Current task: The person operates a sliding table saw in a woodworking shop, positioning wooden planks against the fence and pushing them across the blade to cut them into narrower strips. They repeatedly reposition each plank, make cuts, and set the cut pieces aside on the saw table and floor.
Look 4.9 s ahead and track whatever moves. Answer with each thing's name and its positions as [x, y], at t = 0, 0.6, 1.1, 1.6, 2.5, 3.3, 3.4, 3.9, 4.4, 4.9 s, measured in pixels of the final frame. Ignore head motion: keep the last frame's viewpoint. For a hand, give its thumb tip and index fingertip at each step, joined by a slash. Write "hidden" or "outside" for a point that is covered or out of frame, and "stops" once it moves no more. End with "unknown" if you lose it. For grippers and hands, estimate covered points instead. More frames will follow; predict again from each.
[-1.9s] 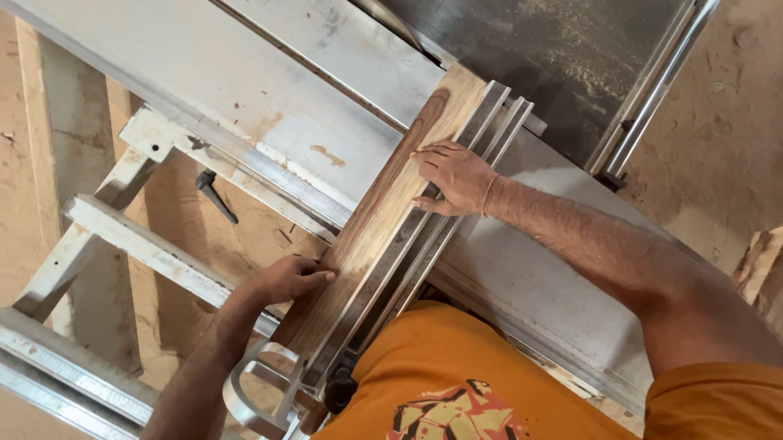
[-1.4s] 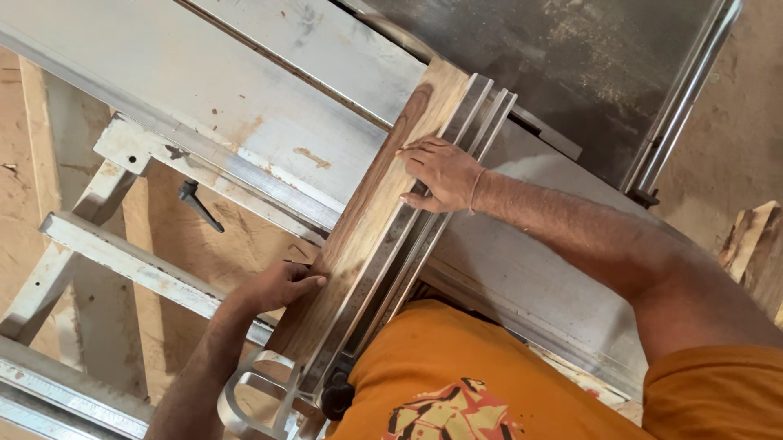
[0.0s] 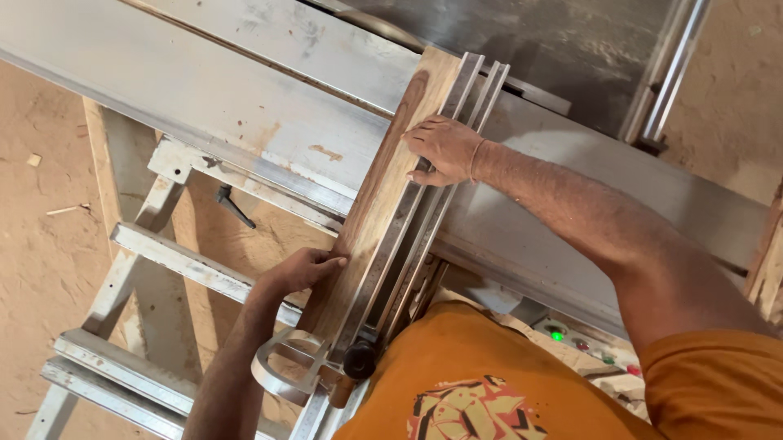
brown and tan wooden plank: [377, 202] [346, 116] [727, 368] outside hidden hidden hidden hidden hidden hidden
dark-grained plank with yellow face: hidden outside hidden hidden outside [657, 244] [594, 230] [325, 182] [380, 178] [386, 167]
sliding saw table with fence: [355, 147] [378, 135] stops
metal flip stop with black knob: [291, 364] [291, 364] [291, 364] [291, 364] [291, 364] [291, 364] [291, 364] [291, 364] [291, 364] [324, 376]
left hand: [343, 262]/[336, 263] [284, 220]/[282, 206] [623, 371]/[639, 333] [577, 380]/[585, 350] [518, 363]/[513, 335] [518, 337]/[516, 297] [428, 345]/[426, 303] [227, 302]/[225, 288] [301, 282]/[295, 276] [271, 317]/[305, 330]
right hand: [412, 176]/[411, 143] [515, 299]/[516, 287] [664, 396]/[666, 369] outside [759, 341]/outside [675, 265]/[643, 239] [698, 239]/[656, 204] [366, 131]/[365, 135] [357, 205]/[360, 174] [371, 198]/[360, 172]

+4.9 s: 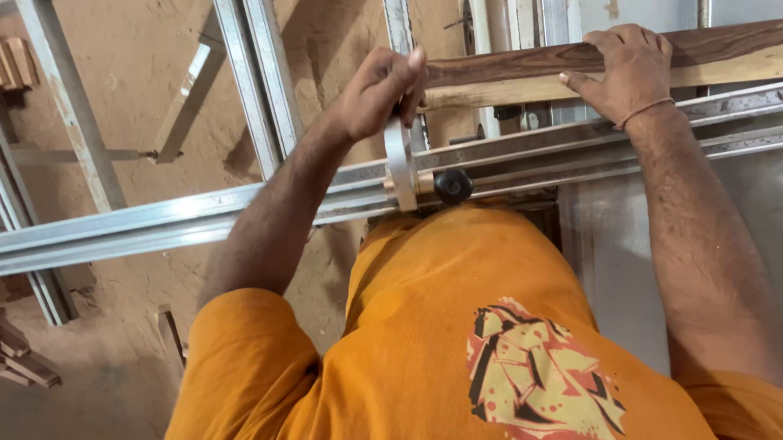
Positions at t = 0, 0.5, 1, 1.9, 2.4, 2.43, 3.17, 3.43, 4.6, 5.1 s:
dark-grained plank with yellow face: [612, 71] [597, 102] [528, 127] [532, 139] [524, 129] [522, 127] [529, 124] [531, 124] [558, 118] [551, 118]
sliding saw table with fence: [661, 49] [661, 49] [587, 49] [586, 65] [572, 57] [572, 55] [575, 55] [575, 58] [597, 84] [597, 44]
metal flip stop with black knob: [401, 159] [354, 145] stops
left hand: [412, 56]/[407, 108] [418, 55]/[412, 76] [460, 111]/[440, 122] [472, 130]/[453, 137] [459, 119]/[439, 128] [459, 117]/[437, 128] [458, 114]/[434, 126] [456, 115]/[433, 127] [510, 100]/[492, 92] [490, 108]/[484, 108]
right hand: [565, 80]/[591, 45] [540, 110]/[569, 75] [585, 130]/[637, 87] [584, 147]/[634, 109] [575, 134]/[622, 99] stops

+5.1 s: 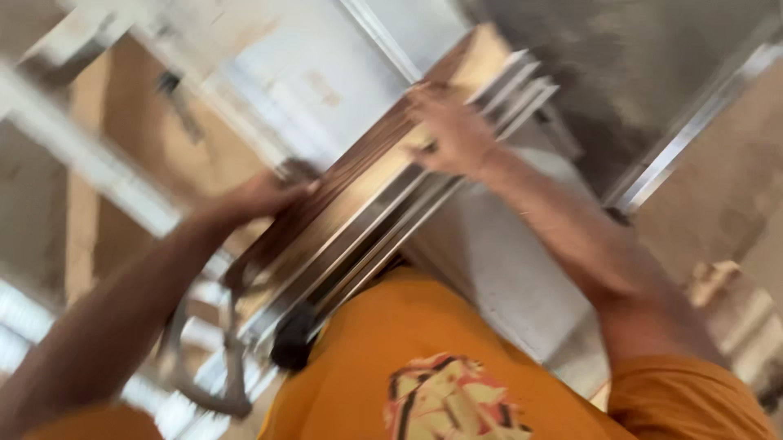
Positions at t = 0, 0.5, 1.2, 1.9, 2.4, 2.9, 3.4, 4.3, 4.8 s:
dark-grained plank with yellow face: [367, 165] [364, 170] [379, 159] [365, 176] [369, 175] [368, 172] [363, 171] [358, 158] [416, 45]
sliding saw table with fence: [361, 92] [357, 100] [381, 105] [358, 106] [359, 108] [358, 106] [357, 103] [355, 93] [374, 97]
left hand: [315, 188]/[313, 184] [309, 192]/[297, 208] [325, 181]/[314, 173] [304, 201]/[292, 227] [302, 205]/[290, 238] [302, 202]/[290, 230] [306, 192]/[295, 216] [302, 169]/[290, 191] [309, 78]/[329, 108]
right hand: [408, 152]/[414, 112] [397, 158]/[412, 111] [423, 137]/[429, 108] [398, 162]/[422, 142] [398, 162]/[424, 146] [399, 160]/[421, 140] [399, 155]/[428, 141] [397, 138]/[418, 122] [413, 152]/outside

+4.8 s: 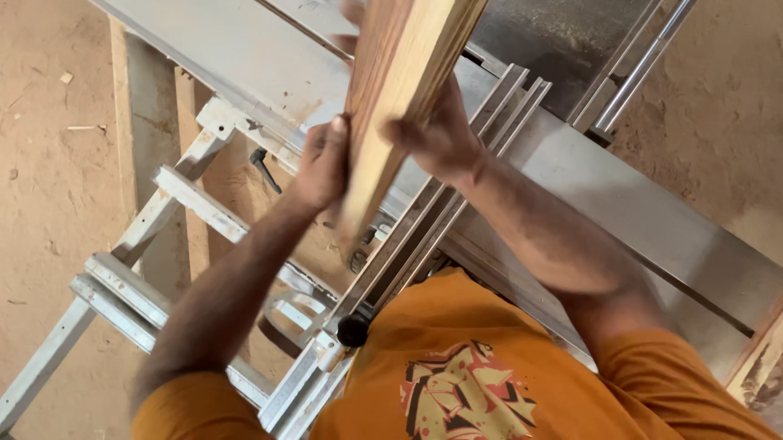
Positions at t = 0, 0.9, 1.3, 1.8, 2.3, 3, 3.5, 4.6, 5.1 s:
dark-grained plank with yellow face: [398, 79] [385, 154] [408, 178] [406, 188] [404, 197] [401, 204] [399, 200] [396, 195] [393, 194]
sliding saw table with fence: [410, 141] [410, 141] [410, 141] [410, 141] [410, 141] [385, 134] stops
left hand: [340, 123]/[362, 144] [304, 214]/[291, 213] [340, 249]/[332, 247] [358, 238]/[348, 236] [354, 251]/[353, 245] [351, 263]/[350, 261] [348, 263]/[356, 261] [344, 256]/[349, 250] [341, 252]/[346, 248]
right hand: [387, 135]/[383, 36] [418, 165]/[373, 131] [406, 194]/[395, 156] [405, 200]/[396, 168] [422, 195]/[419, 154] [435, 186]/[453, 158] [434, 183]/[453, 160] [432, 181]/[435, 136] [428, 178]/[432, 135]

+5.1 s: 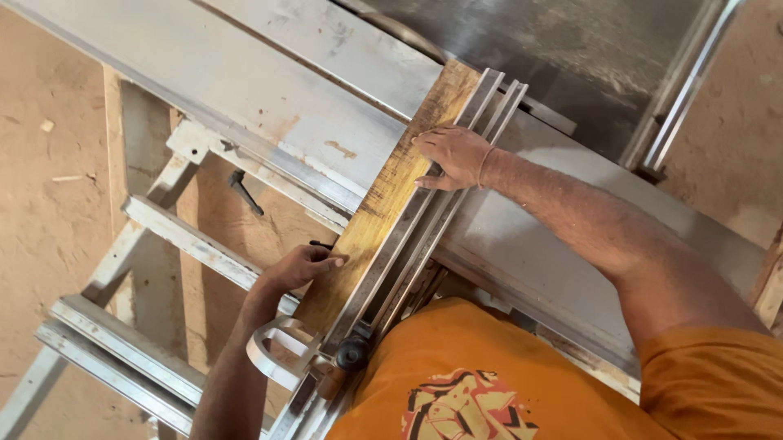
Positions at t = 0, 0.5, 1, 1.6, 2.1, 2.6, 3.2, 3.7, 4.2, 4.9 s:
dark-grained plank with yellow face: [385, 202] [356, 174] [500, 205] outside outside hidden hidden hidden hidden hidden
pale plank with reddish patch: hidden hidden hidden hidden outside outside outside outside [515, 282] [360, 170]
sliding saw table with fence: [373, 147] [489, 222] stops
left hand: [339, 263]/[342, 258] [301, 236]/[295, 246] [457, 270]/[460, 245] outside/[588, 426] [566, 435]/[555, 415] [556, 425]/[543, 410] outside [688, 429]/[668, 360] [430, 374]/[423, 317] [310, 227]/[292, 212]
right hand: [419, 184]/[419, 142] [458, 275]/[469, 267] [555, 393]/[582, 363] outside outside outside outside outside/[682, 438] [538, 280]/[524, 267] [367, 184]/[368, 181]

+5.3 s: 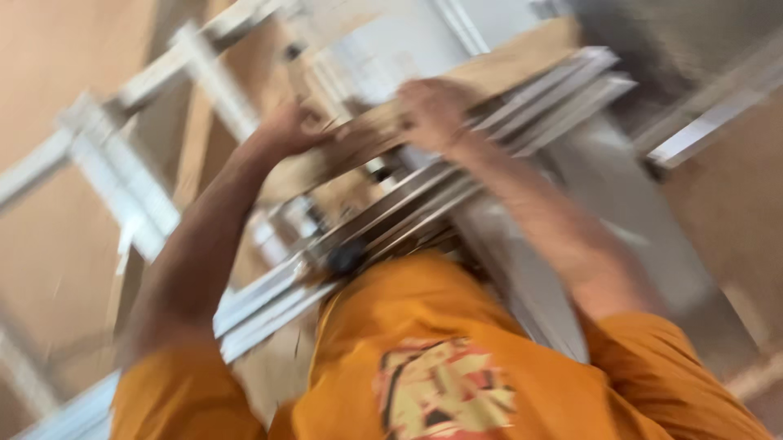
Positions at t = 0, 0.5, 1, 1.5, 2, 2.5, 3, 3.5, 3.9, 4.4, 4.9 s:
pale plank with reddish patch: [422, 108] [424, 116] [452, 117] [431, 145] [436, 139] [447, 125] [430, 146] stops
sliding saw table with fence: [440, 67] [440, 67] [440, 67] [436, 75] [455, 85] [447, 74] [440, 81] stops
metal flip stop with black knob: [281, 238] [277, 255] [262, 246] stops
left hand: [341, 135]/[324, 128] [248, 186]/[271, 216] [290, 149]/[296, 158] [348, 174]/[350, 174] [382, 155]/[376, 161] [381, 164]/[378, 162] [370, 170]/[366, 179] [374, 171]/[371, 179] [374, 168]/[372, 180] [374, 165]/[365, 173] [373, 165]/[363, 174]
right hand: [394, 125]/[399, 104] [404, 136]/[412, 105] [407, 152]/[416, 119] [442, 149]/[457, 106] [465, 144]/[480, 112] [460, 154]/[469, 107] [450, 157]/[474, 122] [453, 150]/[482, 130] stops

